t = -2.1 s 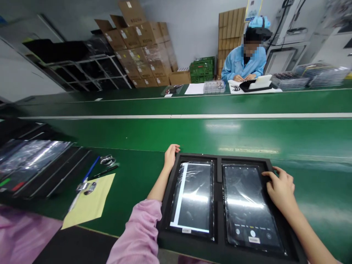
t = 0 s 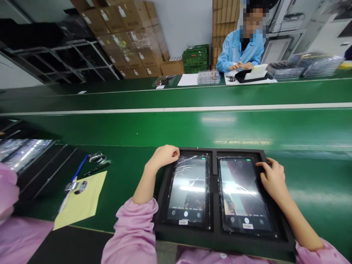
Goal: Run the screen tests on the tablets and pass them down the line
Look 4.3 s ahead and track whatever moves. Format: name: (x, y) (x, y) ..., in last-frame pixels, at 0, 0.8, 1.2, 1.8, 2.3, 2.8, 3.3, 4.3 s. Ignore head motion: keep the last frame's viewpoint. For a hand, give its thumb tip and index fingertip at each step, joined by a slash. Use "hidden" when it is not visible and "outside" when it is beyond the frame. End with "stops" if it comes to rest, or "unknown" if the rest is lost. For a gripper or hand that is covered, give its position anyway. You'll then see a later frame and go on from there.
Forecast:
left hand: (175, 156)/(176, 159) (183, 160)/(187, 159) (180, 156)/(179, 158) (155, 139)/(157, 141) (126, 145)/(108, 143) (121, 155)/(91, 153) (143, 141)/(131, 133) (172, 147)/(177, 139)

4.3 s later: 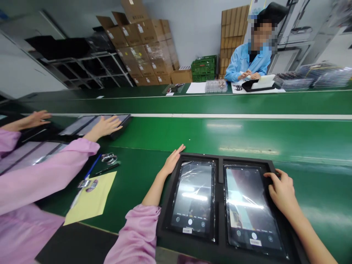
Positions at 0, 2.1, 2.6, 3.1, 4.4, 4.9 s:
black foam tray holding two tablets: (220, 202) (254, 163) (270, 145) (251, 134) (241, 140) (299, 137)
black tablet in plastic film: (76, 125) hidden hidden hidden (101, 130) (143, 136)
black tablet in plastic film: (93, 125) hidden hidden hidden (124, 128) (161, 144)
black tablet in plastic film: (114, 123) (114, 123) (114, 123) (114, 123) (144, 124) (184, 152)
right hand: (271, 182)/(263, 176) (243, 194)/(243, 200) (228, 171)/(232, 171) (225, 163)/(226, 153) (234, 159)/(230, 154) (232, 165)/(222, 163)

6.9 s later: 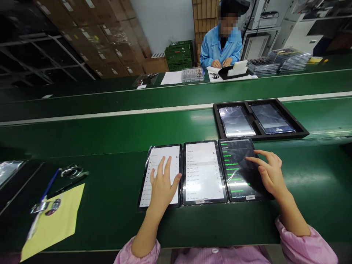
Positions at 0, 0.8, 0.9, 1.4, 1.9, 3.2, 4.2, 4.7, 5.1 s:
left hand: (178, 172)/(170, 157) (172, 168)/(156, 157) (171, 168)/(156, 157) (176, 174)/(179, 171) (168, 168)/(154, 158) (190, 189)/(195, 176) (148, 166)/(146, 156) (156, 155)/(159, 145) (151, 142)/(159, 145)
right hand: (259, 166)/(246, 159) (256, 165)/(245, 158) (257, 164)/(245, 157) (257, 164)/(245, 158) (256, 164)/(245, 158) (245, 173)/(236, 174) (266, 155)/(255, 153) (260, 136)/(252, 134) (258, 136)/(252, 136)

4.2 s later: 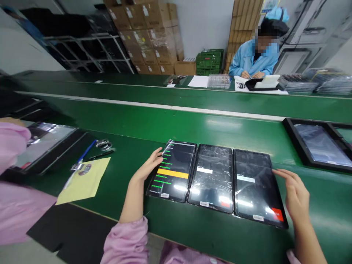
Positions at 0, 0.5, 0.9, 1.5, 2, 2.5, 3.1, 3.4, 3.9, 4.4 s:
left hand: (164, 156)/(163, 147) (173, 148)/(176, 140) (170, 135)/(175, 140) (174, 134)/(176, 143) (174, 135)/(176, 140) (162, 159)/(153, 137) (197, 172)/(201, 169) (190, 167)/(193, 160) (188, 144)/(191, 142) (194, 142)/(191, 147)
right hand: (285, 177)/(272, 172) (281, 155)/(272, 152) (279, 155)/(271, 153) (279, 155)/(270, 154) (278, 155)/(270, 154) (279, 156)/(270, 153) (282, 162)/(278, 157) (270, 168)/(262, 167) (256, 174)/(246, 178) (226, 152)/(224, 147)

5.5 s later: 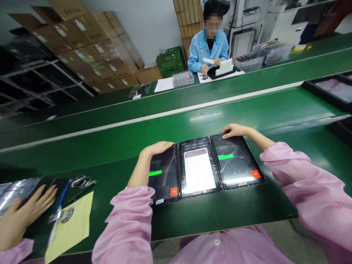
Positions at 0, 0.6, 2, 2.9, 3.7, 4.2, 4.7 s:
left hand: (174, 144)/(176, 145) (176, 152)/(176, 145) (175, 133)/(173, 146) (209, 125)/(204, 138) (212, 135)/(211, 133) (201, 140)/(201, 138) (169, 148)/(168, 147)
right hand: (219, 139)/(222, 137) (215, 142)/(217, 139) (242, 120)/(229, 126) (236, 119)/(226, 128) (242, 113)/(231, 130) (229, 132)/(232, 134) (232, 125)/(232, 134)

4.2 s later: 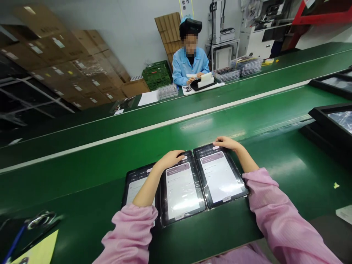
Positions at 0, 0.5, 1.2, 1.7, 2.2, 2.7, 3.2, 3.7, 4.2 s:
left hand: (184, 155)/(186, 151) (150, 167)/(151, 164) (139, 210)/(148, 201) (154, 183)/(153, 161) unknown
right hand: (211, 144)/(215, 145) (213, 137)/(215, 145) (203, 214)/(195, 189) (199, 168)/(196, 157) (198, 177)/(198, 177) (220, 157)/(222, 146) (201, 181)/(197, 171) (227, 158)/(224, 164) (226, 148)/(227, 148)

